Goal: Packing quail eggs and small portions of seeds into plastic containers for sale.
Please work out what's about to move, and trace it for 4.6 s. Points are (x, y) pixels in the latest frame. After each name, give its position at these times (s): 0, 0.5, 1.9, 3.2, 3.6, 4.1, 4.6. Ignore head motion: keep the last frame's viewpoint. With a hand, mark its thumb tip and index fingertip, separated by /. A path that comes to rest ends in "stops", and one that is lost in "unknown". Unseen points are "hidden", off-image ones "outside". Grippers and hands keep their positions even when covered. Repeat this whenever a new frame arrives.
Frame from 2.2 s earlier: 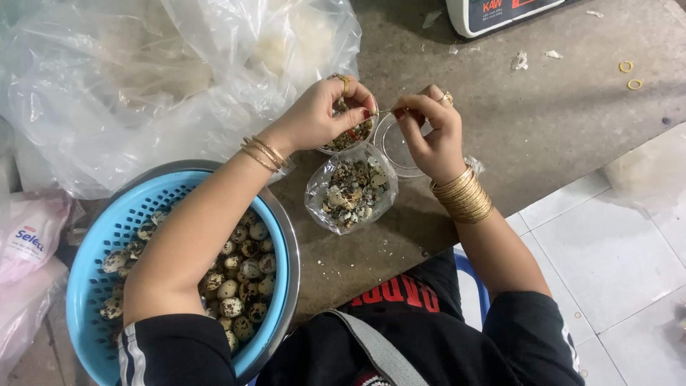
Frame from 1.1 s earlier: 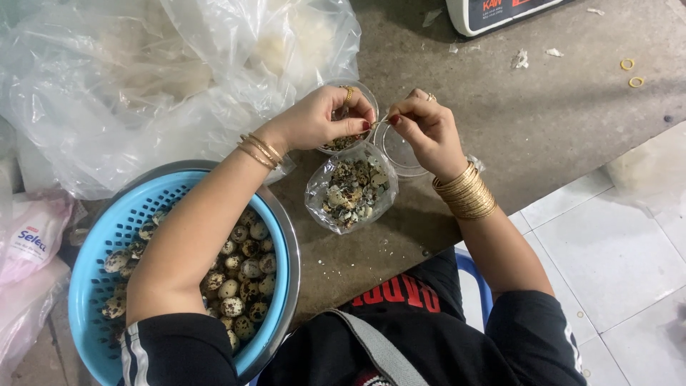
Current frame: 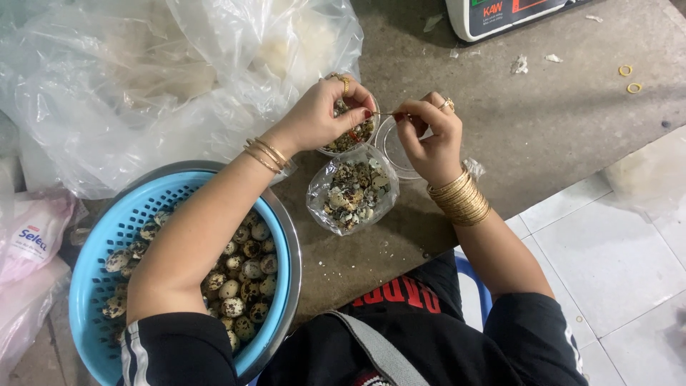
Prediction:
thin toothpick: (385, 114) (385, 113) (386, 111) (404, 96) (405, 97) stops
left hand: (367, 113)/(371, 113) (371, 110)/(373, 109) (370, 110)/(373, 106) (450, 342)/(451, 356) (437, 382)/(444, 378) (425, 367)/(440, 368) (343, 175)/(350, 185)
right hand: (400, 116)/(397, 113) (399, 115)/(394, 114) (401, 113)/(397, 113) (416, 104)/(410, 107) stops

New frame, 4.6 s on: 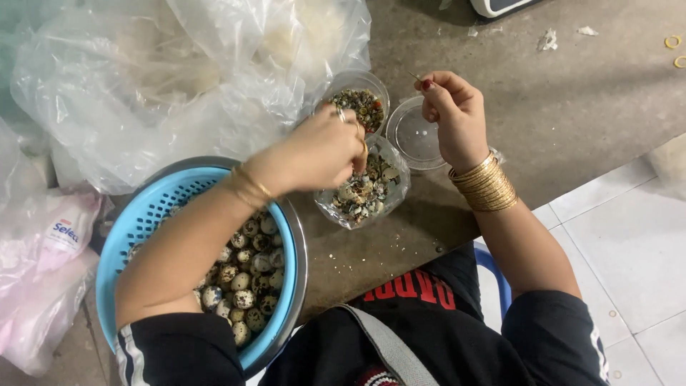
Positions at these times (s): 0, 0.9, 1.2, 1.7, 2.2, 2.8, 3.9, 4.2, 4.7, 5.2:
thin toothpick: (418, 78) (405, 88) (397, 91) (390, 101) (391, 103) (392, 104) (402, 92) (395, 97) (391, 101) (397, 95)
left hand: (348, 165)/(356, 175) (348, 83)/(347, 97) (357, 89)/(348, 100) (378, 98)/(372, 98) (380, 100)/(373, 101) (382, 103)/(378, 101) (380, 146)/(373, 145) (373, 128)/(373, 129) (378, 95)/(376, 99) (380, 94)/(385, 94)
right hand: (428, 85)/(420, 86) (418, 93)/(412, 93) (415, 95)/(408, 96) (407, 104)/(401, 98) (409, 107)/(403, 105) (407, 107)/(403, 105) (413, 95)/(410, 99) (407, 97)/(405, 101) (406, 103)/(402, 106) (412, 96)/(409, 99)

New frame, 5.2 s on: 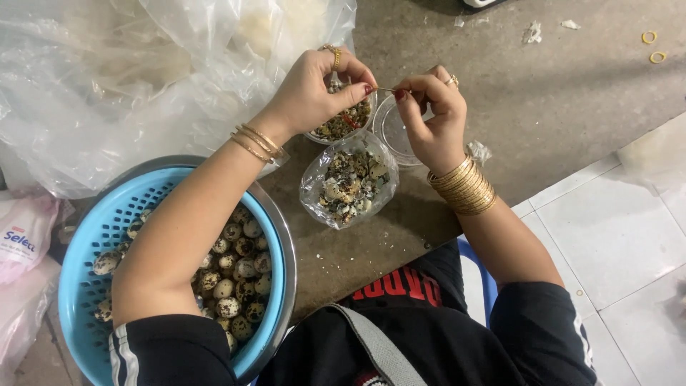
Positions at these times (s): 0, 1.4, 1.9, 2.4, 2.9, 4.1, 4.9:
thin toothpick: (386, 89) (382, 92) (384, 88) (390, 86) (376, 107) (378, 105) (381, 101)
left hand: (369, 88)/(374, 88) (371, 95)/(372, 93) (371, 97)/(373, 97) (390, 175)/(397, 178) outside/(415, 384) (326, 82)/(320, 88) (336, 76)/(341, 83)
right hand: (402, 90)/(398, 94) (396, 93)/(393, 94) (398, 91)/(394, 89) (400, 88)/(399, 88) (390, 105)/(381, 108) (394, 102)/(388, 108) (399, 100)/(394, 105)

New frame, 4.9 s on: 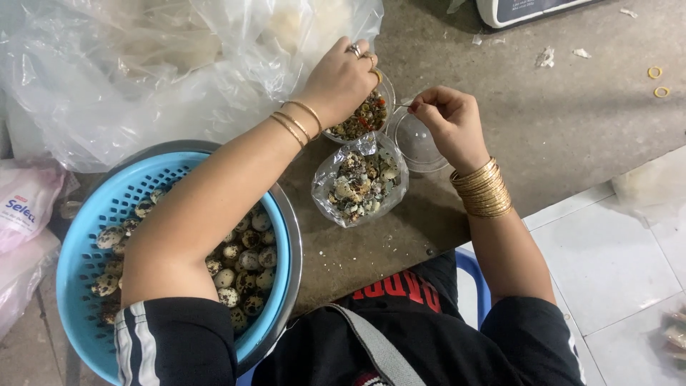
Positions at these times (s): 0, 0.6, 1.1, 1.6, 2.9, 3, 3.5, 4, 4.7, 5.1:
left hand: (357, 78)/(362, 85) (361, 86)/(358, 96) (374, 96)/(375, 102) (376, 98)/(380, 98) (381, 95)/(385, 94) (381, 96)/(385, 94) (373, 170)/(367, 168) (378, 100)/(377, 103) (378, 98)/(385, 98) (380, 102)/(387, 100)
right hand: (418, 106)/(413, 110) (415, 106)/(412, 111) (412, 109)/(406, 111) (411, 109)/(406, 107) (407, 101)/(402, 103) (408, 101)/(404, 103) (415, 100)/(412, 102) (405, 109)/(399, 109) (410, 103)/(405, 105) (410, 103)/(405, 105)

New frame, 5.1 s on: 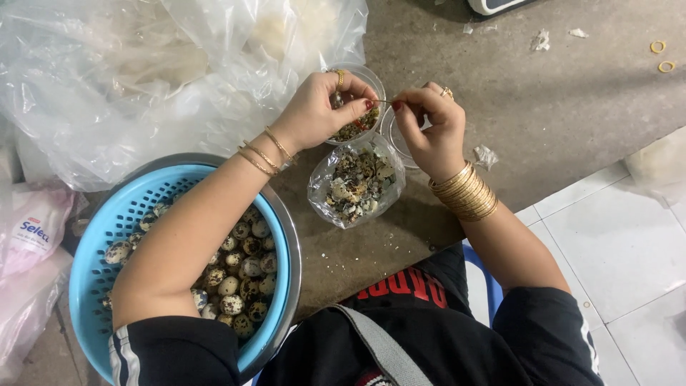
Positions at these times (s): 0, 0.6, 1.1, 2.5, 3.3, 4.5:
left hand: (369, 105)/(376, 102) (369, 105)/(372, 104) (366, 107)/(374, 105) (347, 74)/(342, 79) (350, 93)/(352, 95) (342, 85)/(343, 95)
right hand: (400, 103)/(395, 105) (398, 105)/(393, 102) (399, 102)/(395, 99) (409, 107)/(400, 118) (411, 104)/(410, 122) (403, 108)/(395, 110)

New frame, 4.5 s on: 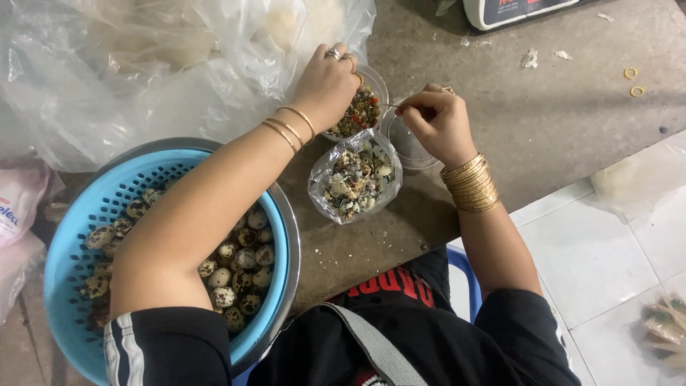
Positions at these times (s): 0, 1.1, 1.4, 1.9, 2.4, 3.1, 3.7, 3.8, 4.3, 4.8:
thin toothpick: (388, 105) (399, 82) (394, 88) (384, 98) (385, 101) (388, 97) (389, 100) (389, 103) (393, 95) (403, 91)
left hand: (346, 83)/(346, 93) (344, 90)/(347, 94) (346, 87)/(343, 98) (366, 89)/(366, 88) (371, 95)/(373, 92) (378, 96)/(382, 92) (379, 100)/(376, 94) (380, 102)/(378, 93) (388, 95)/(386, 94) (386, 113)/(381, 111)
right hand: (407, 110)/(398, 112) (413, 96)/(406, 88) (410, 100)/(403, 93) (401, 105)/(393, 101) (402, 108)/(393, 102) (403, 102)/(396, 97) (405, 104)/(399, 101) (405, 106)/(398, 101) (404, 98)/(397, 99) (414, 96)/(407, 97)

